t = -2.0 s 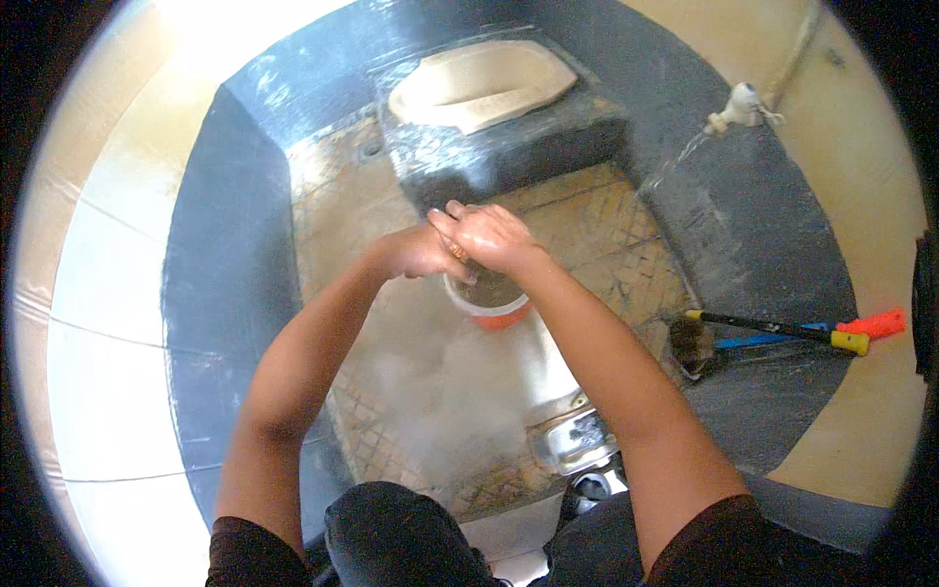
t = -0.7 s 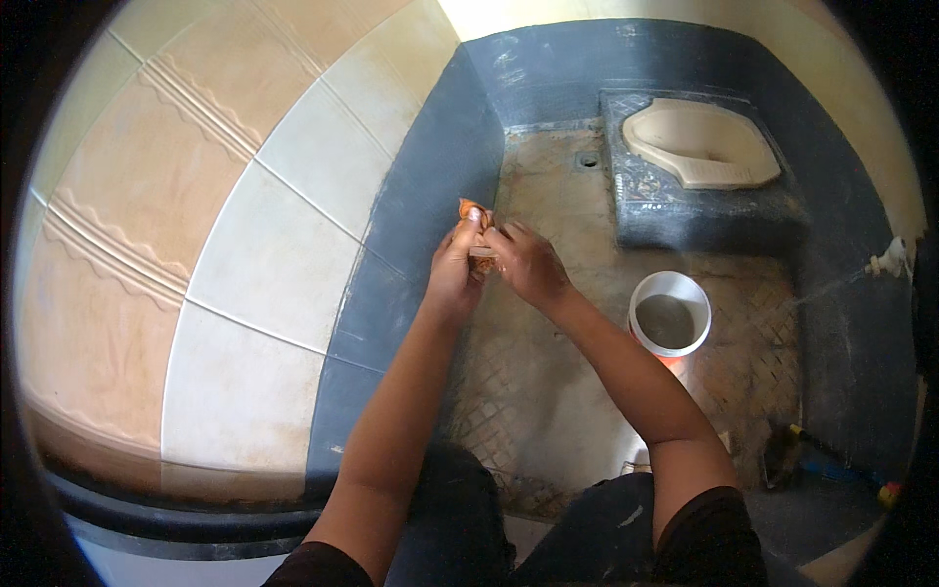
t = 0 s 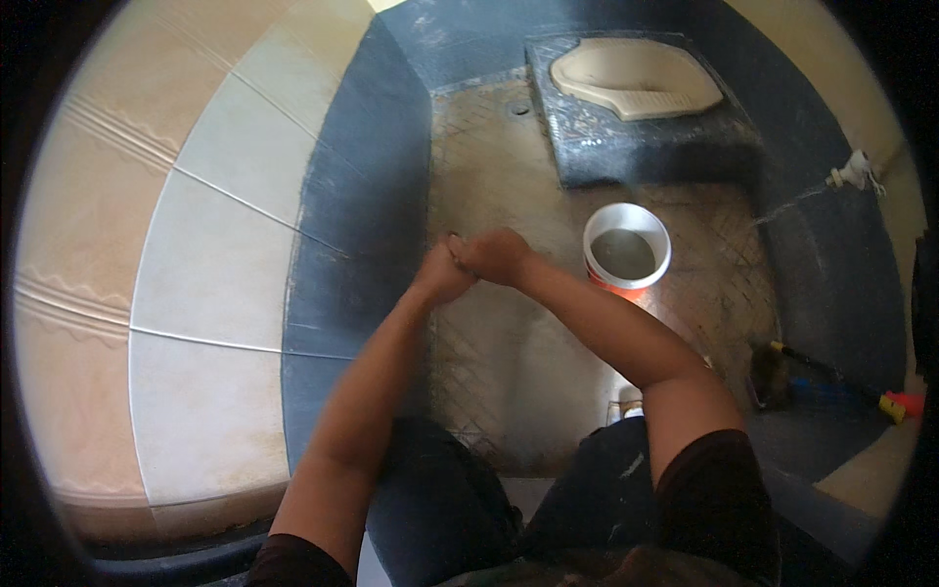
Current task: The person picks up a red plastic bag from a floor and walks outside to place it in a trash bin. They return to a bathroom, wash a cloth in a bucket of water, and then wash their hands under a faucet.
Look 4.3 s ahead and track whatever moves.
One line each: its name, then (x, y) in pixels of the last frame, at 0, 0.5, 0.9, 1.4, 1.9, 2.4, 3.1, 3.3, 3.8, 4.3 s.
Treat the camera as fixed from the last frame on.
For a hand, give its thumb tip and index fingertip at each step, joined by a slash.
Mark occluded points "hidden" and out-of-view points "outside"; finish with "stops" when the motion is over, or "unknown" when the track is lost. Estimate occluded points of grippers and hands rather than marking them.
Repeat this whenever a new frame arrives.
orange cloth: (459, 252) (455, 262) (452, 269) (484, 262) (484, 243) (473, 238) (474, 234) (470, 234) (481, 180) (482, 159)
left hand: (472, 268)/(465, 238) (445, 257)/(435, 234) (440, 281)/(427, 260) (474, 274)/(464, 254) (475, 261)/(468, 252) (483, 245)/(476, 241) (469, 240)/(461, 233) (474, 246)/(456, 236) (447, 216)/(458, 223) (454, 161)/(467, 163)
right hand: (464, 255)/(460, 244) (455, 266)/(453, 261) (643, 105)/(657, 82) (829, 122)/(851, 139) (716, 79)/(753, 66) (481, 238)/(477, 230) (478, 245)/(476, 229) (486, 247)/(484, 227) (504, 129)/(498, 140) (486, 136)/(488, 118)

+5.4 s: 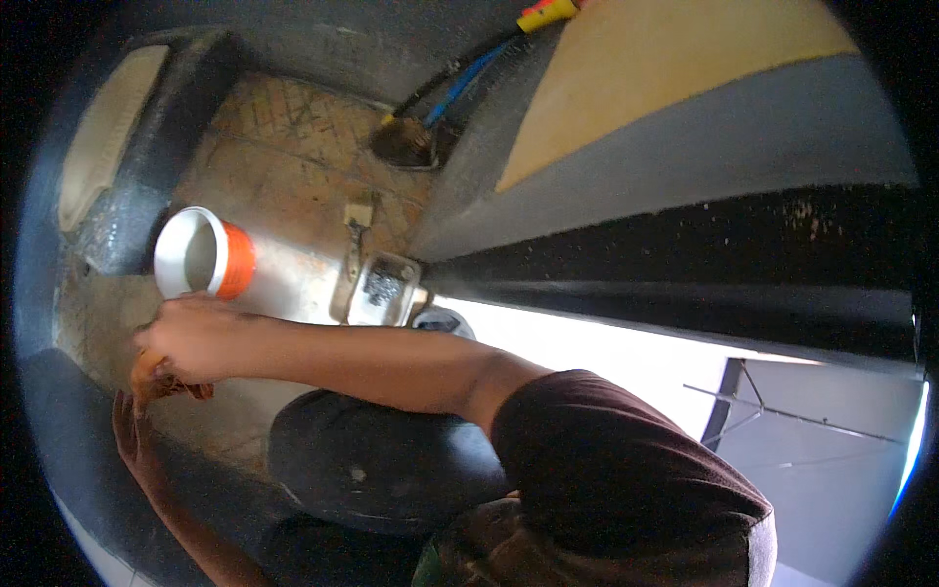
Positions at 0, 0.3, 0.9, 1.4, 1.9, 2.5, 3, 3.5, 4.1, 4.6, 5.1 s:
orange cloth: (159, 377) (372, 335) (496, 304) (496, 304) hidden hidden hidden hidden hidden hidden hidden
paintbrush: (355, 235) (355, 235) (355, 235) (353, 215) (262, 299) (255, 334) (172, 360) (201, 370) (145, 299) (256, 94) (266, 77)
left hand: (139, 414)/(120, 392) (142, 401)/(136, 383) (155, 400)/(146, 383) (169, 436)/(157, 420) (248, 311)/(273, 312) (243, 329)/(253, 322) (153, 353)/(164, 345) (152, 333)/(151, 330) (128, 287)/(137, 283) (241, 83)/(253, 73) (255, 58)/(250, 78)
right hand: (173, 382)/(159, 356) (389, 343)/(388, 325) (467, 339)/(462, 318) (332, 236)/(346, 205) (268, 313)/(268, 280) (210, 234)/(215, 232) (154, 354)/(154, 335) (139, 352)/(135, 341) (99, 212)/(119, 200) outside (251, 56)/(270, 49)

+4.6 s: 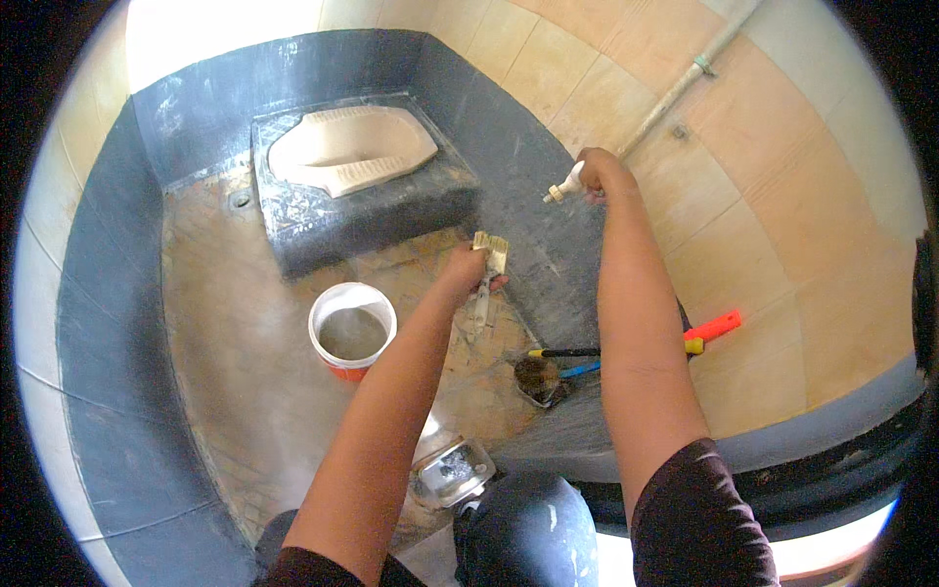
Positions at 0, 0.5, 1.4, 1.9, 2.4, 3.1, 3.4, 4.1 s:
paintbrush: (487, 270) (485, 254) (467, 267) (483, 267) (466, 282) (465, 289) (464, 259) (493, 248)
left hand: (486, 253)/(496, 253) (491, 234)/(473, 242) (500, 217)/(483, 215) (522, 216)/(496, 211) (478, 218)/(479, 217) (490, 222)/(477, 222) (469, 229)/(456, 223) (486, 248)/(481, 279)
right hand: (578, 183)/(578, 174) (491, 232)/(500, 236) (506, 196)/(495, 216) (519, 220)/(490, 227) (484, 227)/(470, 231) (483, 221)/(463, 228) (486, 218)/(467, 231) (510, 222)/(500, 227)

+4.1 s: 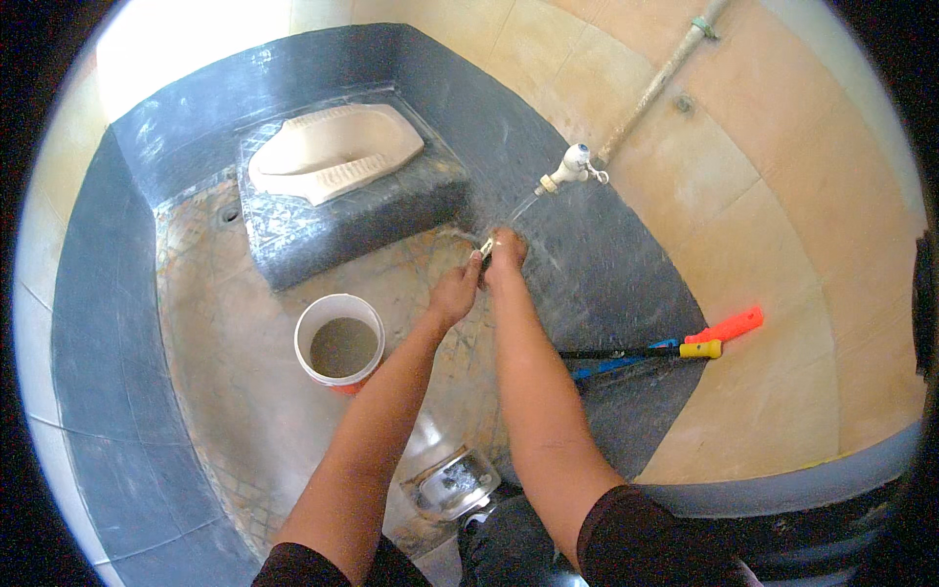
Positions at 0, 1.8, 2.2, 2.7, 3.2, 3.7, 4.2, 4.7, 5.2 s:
paintbrush: (486, 252) (474, 262) (466, 262) (463, 262) (434, 261) (415, 339) (400, 344) (422, 401) (562, 574)
left hand: (476, 254)/(475, 287) (463, 261)/(451, 280) (459, 264)/(445, 283) (453, 265)/(439, 282) (411, 271)/(387, 276) (407, 336)/(379, 344) (385, 345)/(365, 346) (412, 404)/(389, 402) (409, 486)/(422, 461)
right hand: (502, 223)/(492, 230) (489, 222)/(486, 228) (474, 229)/(480, 233) (470, 230)/(477, 237) (487, 259)/(492, 261) (439, 307)/(434, 318) (414, 315)/(419, 330) (444, 384)/(445, 381) (586, 563)/(580, 562)

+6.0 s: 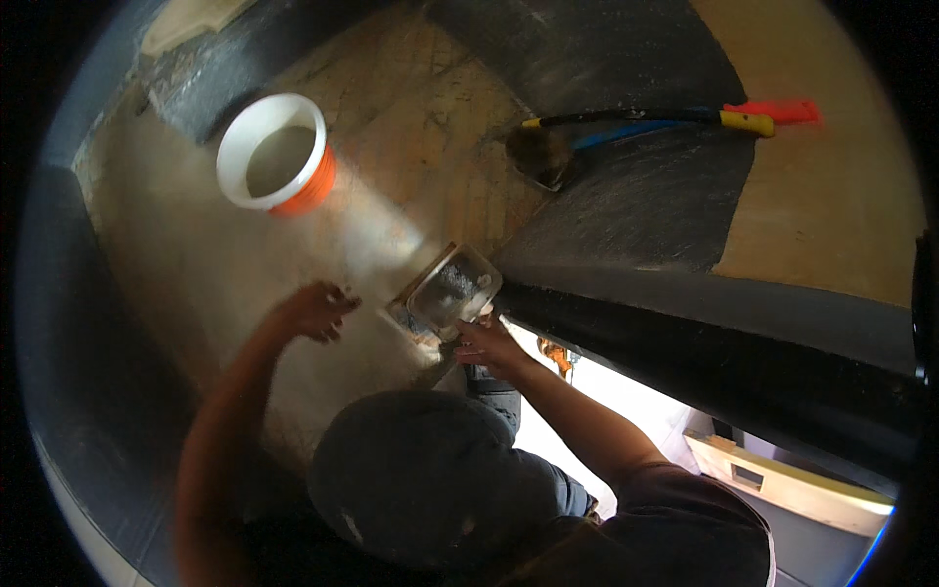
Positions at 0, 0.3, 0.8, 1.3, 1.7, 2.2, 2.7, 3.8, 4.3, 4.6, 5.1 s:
orange and white bucket: (277, 156) (277, 156) (277, 156) (277, 156) (277, 156) (277, 156) (274, 303) (276, 409) outside outside (267, 163)
clear plastic container: (453, 291) (432, 286) (498, 194) (498, 194) hidden hidden hidden hidden hidden hidden hidden
worn sandpaper sheet: (409, 326) (395, 316) (409, 290) (401, 258) (493, 206) (469, 202) stops
left hand: (357, 306)/(345, 313) (408, 327)/(401, 335) (407, 312)/(393, 310) (363, 268)/(355, 258) (461, 236)/(441, 225) (336, 313)/(320, 301) (381, 431)/(382, 418) (479, 488)/(476, 471) (440, 481)/(440, 462) (438, 473)/(435, 459) (433, 476)/(434, 464)
right hand: (464, 323)/(475, 320) (445, 311)/(456, 297) (433, 250)/(461, 218) (449, 270)/(475, 257) (467, 270)/(490, 229) (301, 197)/(301, 170) (282, 305)/(273, 269) (270, 397)/(282, 357) unknown

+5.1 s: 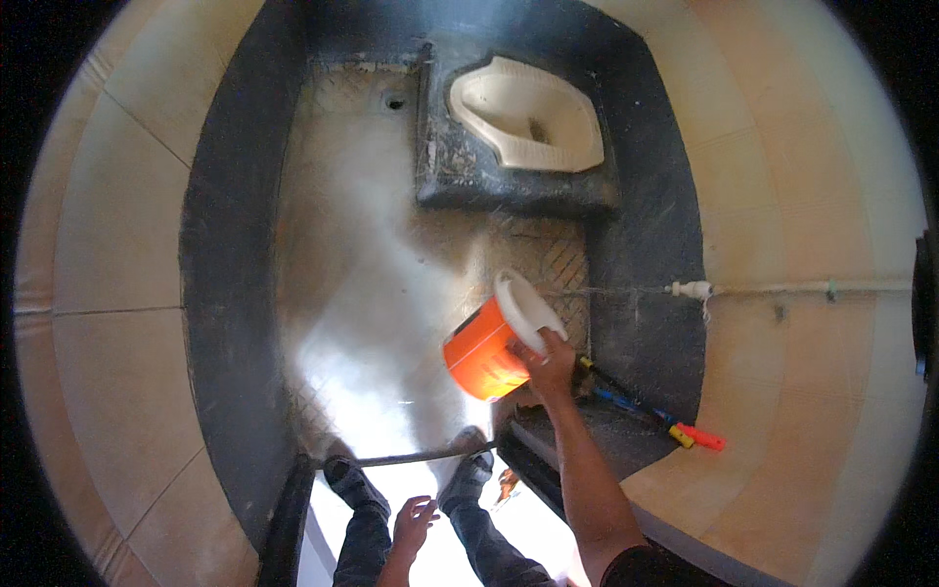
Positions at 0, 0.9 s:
orange and white bucket: (502, 338) (559, 292)
right hand: (520, 340)/(535, 331) (550, 312)/(557, 308)

